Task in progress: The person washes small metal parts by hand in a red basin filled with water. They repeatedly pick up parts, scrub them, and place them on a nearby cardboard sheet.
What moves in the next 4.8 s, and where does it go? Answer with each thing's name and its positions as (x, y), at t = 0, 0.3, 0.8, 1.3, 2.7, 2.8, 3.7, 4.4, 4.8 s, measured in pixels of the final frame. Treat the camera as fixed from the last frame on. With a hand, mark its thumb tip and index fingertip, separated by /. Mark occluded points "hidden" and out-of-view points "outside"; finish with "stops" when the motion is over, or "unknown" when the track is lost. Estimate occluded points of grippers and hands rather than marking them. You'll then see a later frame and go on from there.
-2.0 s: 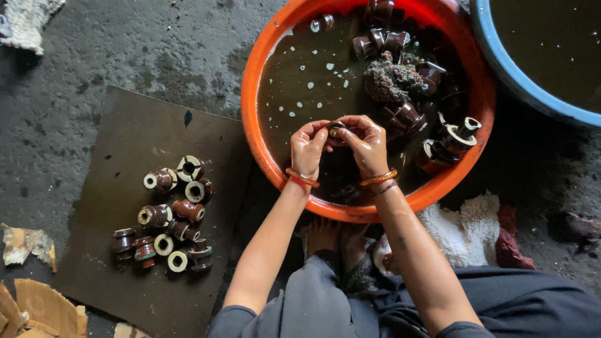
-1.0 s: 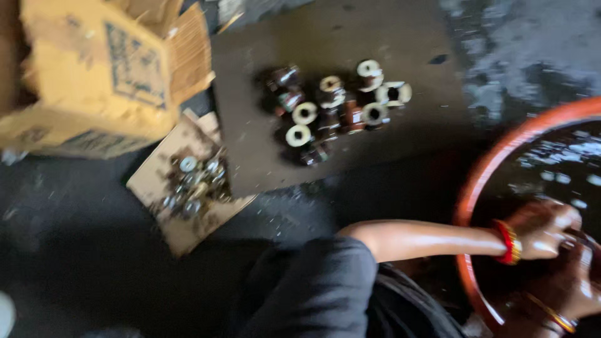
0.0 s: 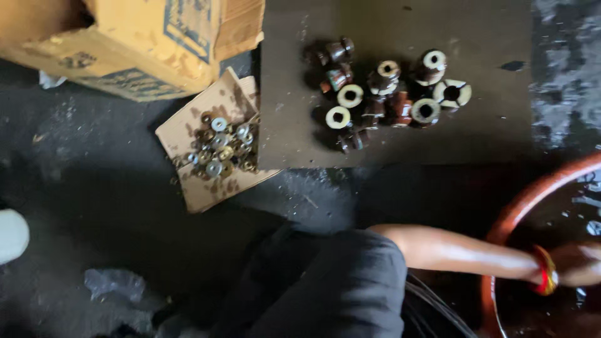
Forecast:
bunch of brass washers and fittings: (595, 256) (591, 245) (586, 245) (581, 245) (555, 220) (557, 221) outside outside (578, 255)
right hand: outside outside (523, 282)/(574, 265) outside (594, 216)/outside outside outside outside outside

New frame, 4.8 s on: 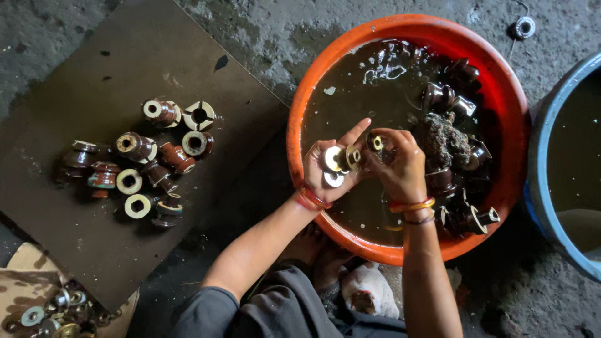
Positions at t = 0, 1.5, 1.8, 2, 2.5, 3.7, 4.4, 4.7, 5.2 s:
bunch of brass washers and fittings: (346, 158) (24, 300) (24, 300) (24, 300) (24, 300) hidden hidden hidden hidden
bunch of brass and dark metal washers: hidden hidden hidden hidden hidden hidden (373, 126) (362, 124) (364, 136)
left hand: (329, 140)/(369, 120) outside (167, 130)/(170, 137) (352, 103)/(348, 101) (353, 128)/(352, 108) (347, 123)/(349, 110) (352, 103)/(372, 102) (348, 105)/(368, 107) (340, 119)/(369, 106)

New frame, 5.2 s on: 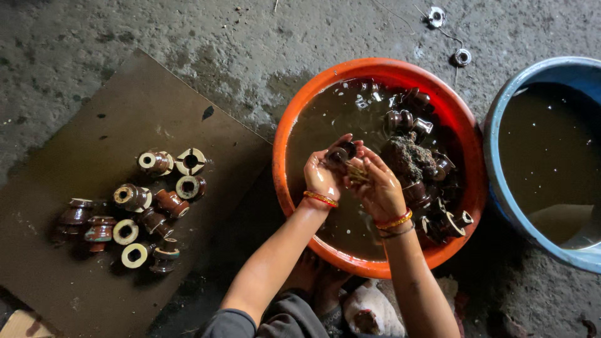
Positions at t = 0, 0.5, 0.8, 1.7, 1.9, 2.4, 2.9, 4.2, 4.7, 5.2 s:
bunch of brass and dark metal washers: (347, 163) (341, 164) (353, 169) (337, 181) (331, 175) (329, 175) (336, 180) (307, 179) stops
left hand: (324, 151)/(348, 137) (313, 153)/(330, 140) (325, 158)/(327, 142) (320, 167)/(328, 169) (316, 166)/(333, 165) (320, 165)/(339, 144) (306, 161)/(328, 160) (308, 171)/(313, 181) (312, 174)/(315, 177) (311, 167)/(314, 177)
right hand: (368, 160)/(360, 147) (366, 162)/(362, 153) (376, 165)/(371, 161) (377, 170)/(375, 164) (391, 171)/(384, 160) (332, 189)/(344, 169) (393, 185)/(374, 170) (309, 193)/(305, 190) (310, 190)/(307, 181) (316, 189)/(313, 183)

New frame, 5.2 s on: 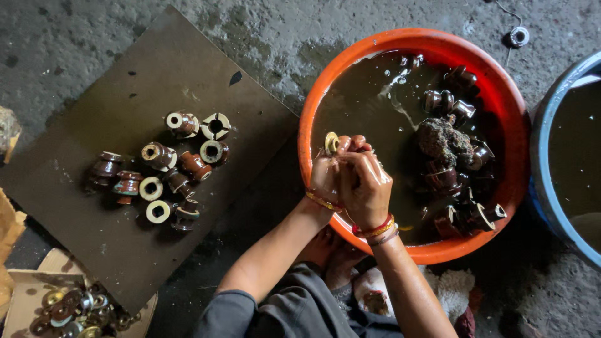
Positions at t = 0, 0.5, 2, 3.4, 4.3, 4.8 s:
bunch of brass and dark metal washers: (333, 147) (337, 150) (66, 298) hidden hidden hidden
left hand: (337, 141)/(340, 152) (335, 139)/(342, 157) (85, 287)/(87, 289) (338, 156)/(345, 153) (352, 123)/(352, 114) (352, 140)/(352, 131)
right hand: (342, 163)/(340, 157) (343, 168)/(338, 158) (380, 165)/(389, 155) (423, 162)/(383, 154) (366, 111)/(368, 101) (355, 127)/(375, 101)

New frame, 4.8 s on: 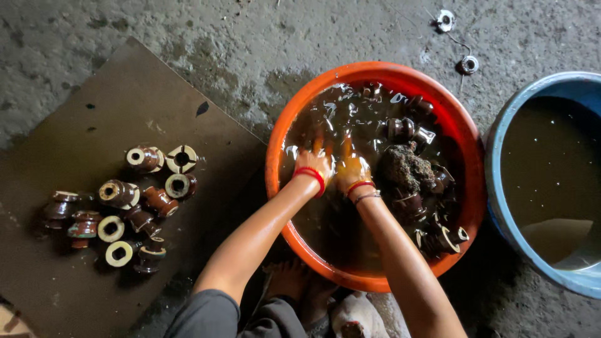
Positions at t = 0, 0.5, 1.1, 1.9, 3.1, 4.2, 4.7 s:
small stack of brass fittings: hidden hidden (330, 163) hidden (338, 176) (333, 175) (336, 171)
left hand: (326, 164)/(326, 155) (319, 169)/(321, 151) (340, 164)/(344, 157) (335, 167)/(343, 162) (334, 144)/(351, 156) (336, 156)/(342, 154) (325, 145)/(347, 151)
right hand: (328, 154)/(345, 127) (333, 168)/(342, 163) (347, 168)/(356, 161) (354, 184)/(358, 181) (362, 178)/(356, 156) (368, 171)/(365, 163) (360, 172)/(361, 163)

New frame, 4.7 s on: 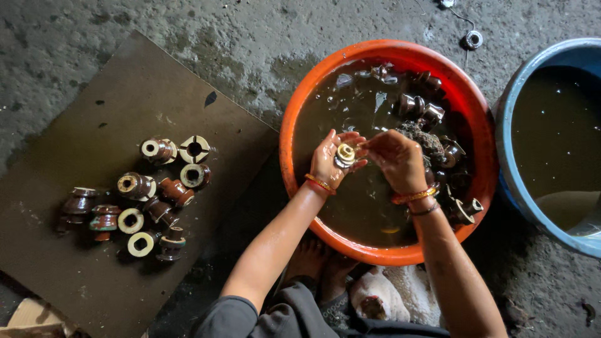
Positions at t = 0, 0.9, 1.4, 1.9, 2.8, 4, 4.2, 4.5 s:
small stack of brass fittings: (345, 155) (332, 159) (334, 163) (347, 165) (349, 175) (325, 164) hidden hidden
left hand: (332, 130)/(355, 134) (337, 145)/(337, 141) (339, 145)/(340, 142) (348, 141)/(360, 149) (341, 132)/(370, 152) (328, 139)/(334, 141) (347, 155)/(347, 155) (352, 166)/(352, 164)
right hand: (369, 153)/(370, 144) (364, 193)/(358, 169) (359, 204)/(357, 196) (369, 170)/(363, 162) (359, 171)/(353, 161) (358, 193)/(358, 165) (361, 201)/(358, 170) (358, 207)/(357, 173)

